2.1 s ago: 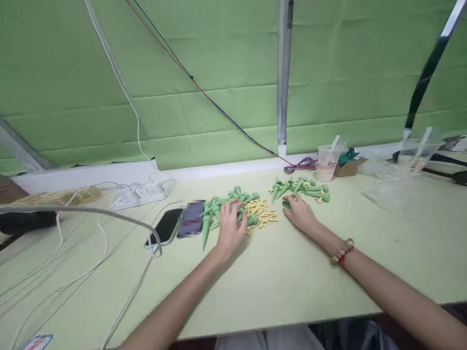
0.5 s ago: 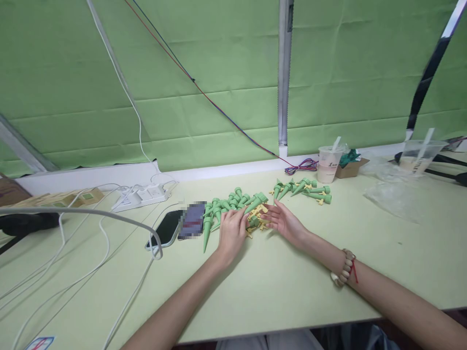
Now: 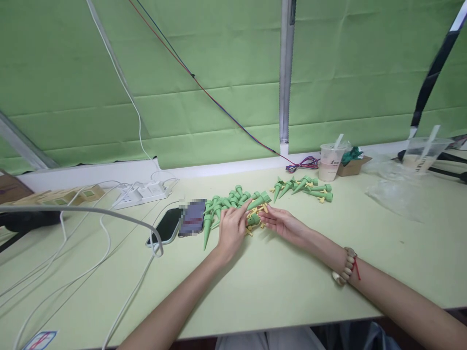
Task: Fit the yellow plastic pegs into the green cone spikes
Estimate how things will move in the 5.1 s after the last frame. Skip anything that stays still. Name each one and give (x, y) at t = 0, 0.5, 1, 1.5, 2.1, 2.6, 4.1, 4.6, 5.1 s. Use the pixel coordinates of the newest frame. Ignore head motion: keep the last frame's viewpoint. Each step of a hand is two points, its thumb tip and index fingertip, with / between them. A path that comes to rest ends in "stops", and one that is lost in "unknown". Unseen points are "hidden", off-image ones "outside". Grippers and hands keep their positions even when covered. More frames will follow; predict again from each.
left hand: (245, 212)/(252, 200) (246, 212)/(252, 198) (249, 214)/(253, 202) (248, 214)/(254, 203) (251, 215)/(257, 207) (249, 215)/(254, 205) (253, 215)/(253, 209) (254, 215)/(256, 210) (257, 217)/(257, 211)
right hand: (266, 208)/(263, 211) (266, 211)/(265, 211) (267, 207)/(267, 210) (267, 207)/(268, 211) (268, 209)/(263, 216) (266, 208)/(261, 218) (271, 201)/(272, 217) (265, 210)/(265, 218) (271, 205)/(273, 220)

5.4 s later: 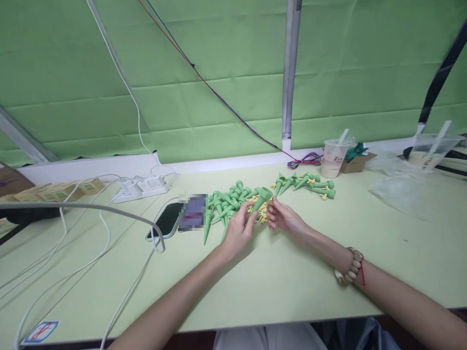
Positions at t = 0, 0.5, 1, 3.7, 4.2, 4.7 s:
green cone spike: (261, 199) (257, 206) (255, 206) hidden (250, 208) (250, 208)
yellow plastic peg: (269, 203) (266, 206) (264, 207) (261, 211) stops
left hand: (257, 214)/(256, 207) (264, 214)/(264, 223) (264, 213)/(264, 226) unknown
right hand: (273, 196)/(271, 213) (267, 202)/(267, 220) (266, 205)/(267, 224) (263, 212)/(263, 214) (263, 215)/(266, 219) (263, 215)/(263, 212)

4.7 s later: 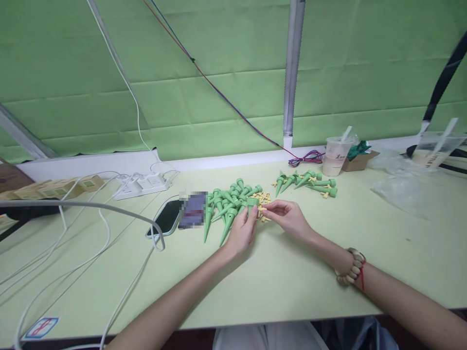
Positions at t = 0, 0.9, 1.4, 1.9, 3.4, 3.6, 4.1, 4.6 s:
green cone spike: (251, 206) (252, 206) (252, 206) (253, 213) (256, 203) (261, 206) stops
yellow plastic peg: (261, 209) (262, 209) (262, 209) (270, 207) (265, 211) (265, 217) stops
left hand: (259, 207)/(255, 220) (258, 207)/(255, 221) (260, 207)/(256, 221) (250, 201)/(249, 215) (256, 208)/(260, 213) (258, 210)/(260, 220) (258, 215)/(261, 212) (254, 213)/(258, 208)
right hand: (263, 213)/(264, 211) (263, 212)/(260, 206) (262, 215)/(258, 207) (268, 208)/(266, 206) (266, 206)/(266, 221) (266, 214)/(260, 223) (263, 222)/(261, 222) (260, 219)/(266, 218)

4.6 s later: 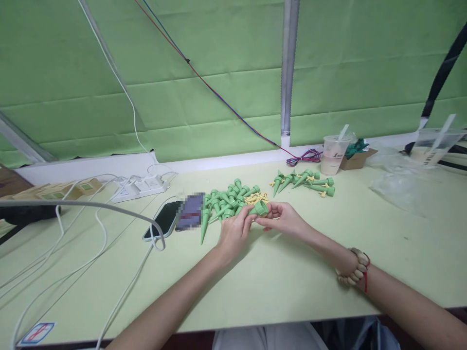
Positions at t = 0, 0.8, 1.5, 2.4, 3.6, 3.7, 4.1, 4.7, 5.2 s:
left hand: (250, 214)/(254, 209) (254, 214)/(252, 212) (255, 214)/(257, 207) (252, 206)/(255, 211) (249, 209)/(250, 223) (249, 211)/(250, 222) (252, 215)/(255, 216) (255, 213)/(256, 223) (256, 210)/(258, 223)
right hand: (256, 221)/(262, 219) (261, 215)/(266, 220) (258, 223)/(254, 223) (258, 215)/(263, 215) (258, 208)/(251, 225) (260, 211)/(250, 221) (255, 227)/(252, 227) (255, 221)/(256, 225) (257, 216)/(259, 219)

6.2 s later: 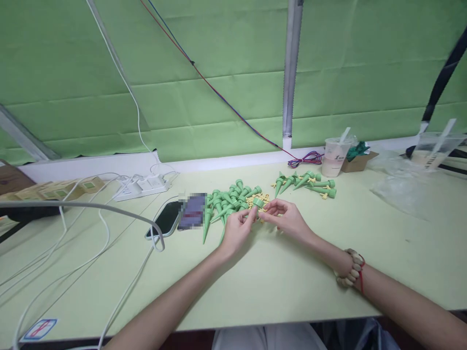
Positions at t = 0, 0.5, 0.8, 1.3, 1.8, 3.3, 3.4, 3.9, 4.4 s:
yellow plastic peg: (263, 211) (264, 214) (266, 217) (263, 214) (265, 222) (264, 214) (263, 213) (266, 216) (262, 214)
right hand: (261, 214)/(264, 213) (259, 218)/(267, 225) (265, 219)/(274, 226) (262, 215)/(258, 219) (266, 223)/(269, 231) (264, 220)/(265, 214) (262, 218)/(262, 217) (265, 221)/(272, 219) (260, 212)/(257, 225)

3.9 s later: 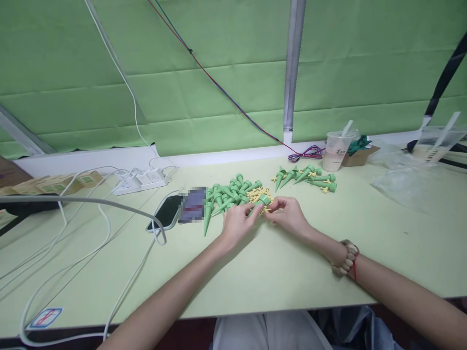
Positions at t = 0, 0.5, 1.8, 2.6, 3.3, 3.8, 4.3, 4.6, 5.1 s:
green cone spike: (263, 201) (259, 199) (258, 198) (254, 204) (258, 206) (257, 202) stops
left hand: (262, 206)/(255, 220) (258, 203)/(255, 216) (254, 202)/(255, 215) (253, 208)/(257, 211) (256, 210)/(259, 210) unknown
right hand: (265, 214)/(272, 212) (261, 205)/(257, 218) (263, 205)/(256, 210) (257, 211)/(255, 212) (258, 222)/(269, 218) (260, 205)/(255, 211) (260, 208)/(262, 208) (260, 211)/(264, 212) (259, 211)/(259, 211)

